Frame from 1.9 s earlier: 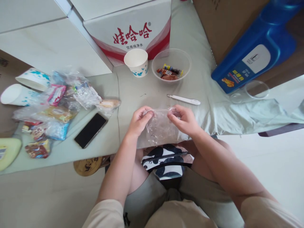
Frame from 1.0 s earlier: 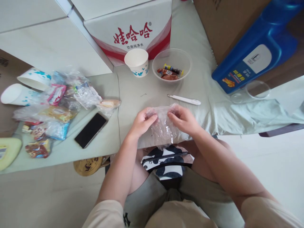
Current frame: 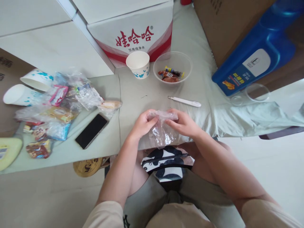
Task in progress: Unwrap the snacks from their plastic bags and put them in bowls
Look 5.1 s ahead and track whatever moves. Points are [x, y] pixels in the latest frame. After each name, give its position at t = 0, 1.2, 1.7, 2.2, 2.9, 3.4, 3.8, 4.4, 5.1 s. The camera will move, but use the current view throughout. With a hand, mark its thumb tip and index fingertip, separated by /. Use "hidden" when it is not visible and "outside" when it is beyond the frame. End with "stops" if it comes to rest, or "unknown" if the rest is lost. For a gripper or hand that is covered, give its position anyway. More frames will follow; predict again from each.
clear plastic bag: [162, 127] [163, 108] hidden hidden hidden hidden hidden hidden hidden
clear plastic bag: [110, 108] [110, 108] [110, 108] [110, 108] [124, 104] [150, 110] [163, 110] [164, 99] [165, 105]
orange snack packet: [111, 105] [111, 105] [111, 105] [111, 105] [118, 100] [147, 104] [162, 109] [162, 100] [164, 105]
white utility knife: [185, 101] [185, 101] [185, 101] [185, 101] [185, 101] [182, 102] [179, 112] [185, 107] [189, 100]
left hand: [162, 117]/[158, 115] [165, 118]/[156, 110] [134, 57]/[134, 52] unknown
right hand: [166, 120]/[166, 118] [171, 117]/[173, 117] [169, 106]/[168, 108] [165, 102]/[163, 105] [173, 113]/[171, 114] [183, 103]/[180, 102] [170, 120]/[169, 111] [182, 103]/[176, 101] [178, 104]/[181, 99]

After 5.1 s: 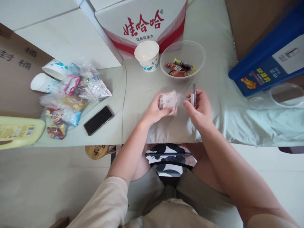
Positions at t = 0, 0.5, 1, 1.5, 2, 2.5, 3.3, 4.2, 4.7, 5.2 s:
clear plastic bag: [169, 101] [168, 100] [166, 94] [153, 90] [167, 111] [163, 115] [159, 113] [164, 119] [158, 122] [152, 119]
orange snack packet: [167, 101] [167, 100] [164, 96] [152, 91] [170, 115] [169, 118] [158, 109] [171, 108] [166, 105] [183, 80]
white utility knife: [194, 98] [185, 108] [184, 107] stops
left hand: [175, 111]/[169, 94] [162, 96]/[157, 88] [171, 100]/[157, 85] [155, 93]/[145, 88] [162, 99]/[160, 98] [146, 97]/[146, 94] [159, 135]/[160, 136] [158, 111]/[156, 112] [151, 107]/[147, 110] [144, 104]/[141, 106]
right hand: [182, 102]/[186, 96] [172, 108]/[178, 98] unknown

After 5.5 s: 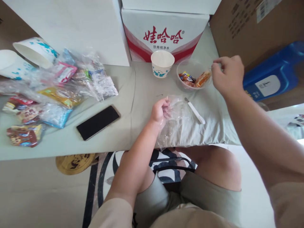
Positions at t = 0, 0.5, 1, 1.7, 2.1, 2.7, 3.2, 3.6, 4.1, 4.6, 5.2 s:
clear plastic bag: [172, 119] [173, 118] [177, 116] [177, 120] [177, 122] [177, 161] [178, 120] [178, 117] [178, 124] [180, 112] [182, 112]
left hand: [169, 102]/[164, 105] [155, 94]/[154, 110] [156, 99]/[158, 103] [160, 111]/[158, 106] [153, 108]/[147, 109] [170, 111]/[162, 115] [174, 103]/[179, 105] [175, 110]/[172, 106] [173, 107]/[170, 113] [174, 111]/[172, 108] [173, 108]/[167, 110]
right hand: [210, 69]/[209, 70] [191, 114]/[192, 105] [197, 108]/[211, 97] [204, 109]/[204, 104] [209, 109]/[207, 111] [191, 122]/[181, 116] [186, 115]/[187, 118] [194, 112]/[191, 108] [196, 110]/[190, 117] [190, 112]/[188, 108] [194, 112]/[195, 109]

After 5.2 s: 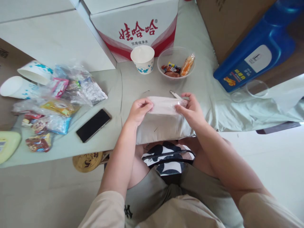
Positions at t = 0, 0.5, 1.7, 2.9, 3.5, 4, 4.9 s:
clear plastic bag: [164, 106] [168, 101] [144, 60] hidden hidden hidden hidden
clear plastic bag: [94, 93] [94, 93] hidden [105, 74] [167, 104] [170, 102] [153, 95]
brown and red snack packet: [95, 93] [95, 93] hidden [102, 70] [165, 100] [169, 103] [153, 94]
left hand: [154, 103]/[149, 106] [172, 108]/[169, 103] [146, 59]/[147, 61] [103, 67]/[96, 65] [168, 100]/[159, 95] [177, 115]/[167, 94] [152, 94]/[141, 90]
right hand: [175, 104]/[179, 100] [169, 108]/[173, 110] [160, 106]/[157, 109] [158, 119]/[156, 119] [172, 109]/[171, 111] [172, 101]/[177, 98] [184, 100]/[184, 96]

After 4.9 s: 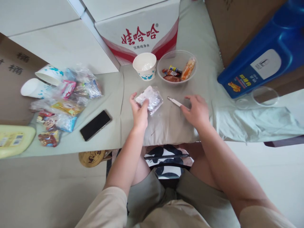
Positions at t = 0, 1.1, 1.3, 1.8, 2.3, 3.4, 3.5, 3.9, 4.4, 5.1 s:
white utility knife: [178, 103] [187, 100] stops
clear plastic bag: [150, 100] [161, 108] [163, 110] [158, 112] [158, 121] [158, 121] [158, 121] [154, 116] [145, 129] [151, 125]
brown and red snack packet: [150, 99] [160, 107] [160, 109] [164, 114] [160, 118] [169, 115] [172, 112] [194, 99] [176, 65] [176, 65]
left hand: [149, 99]/[140, 94] [157, 104]/[152, 101] [156, 107]/[152, 100] [137, 102]/[130, 96] [149, 109]/[150, 110] [146, 98]/[149, 108] [145, 97]/[148, 108] [130, 102]/[131, 109] [134, 101]/[132, 111] [123, 110]/[122, 110]
right hand: [183, 105]/[184, 101] [174, 116]/[167, 107] [182, 109]/[177, 110] [181, 108]/[179, 106] [166, 122]/[160, 117] [165, 120]/[166, 110] [170, 116]/[167, 109] [196, 102]/[193, 104] unknown

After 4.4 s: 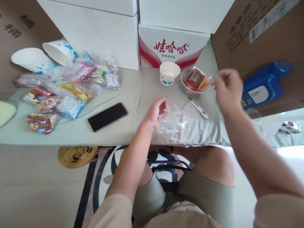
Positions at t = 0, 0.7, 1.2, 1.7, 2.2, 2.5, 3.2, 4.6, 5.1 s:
clear plastic bag: [173, 124] [173, 122] [178, 124] [184, 124] [181, 125] [177, 125] [187, 130] [189, 120] [184, 120]
left hand: [166, 97]/[164, 106] [148, 104]/[147, 104] [163, 107]/[164, 105] [166, 118]/[167, 120] [163, 107]/[162, 110] [160, 111]/[158, 108] [180, 110]/[172, 99] [184, 115]/[178, 111] [184, 114]/[178, 112]

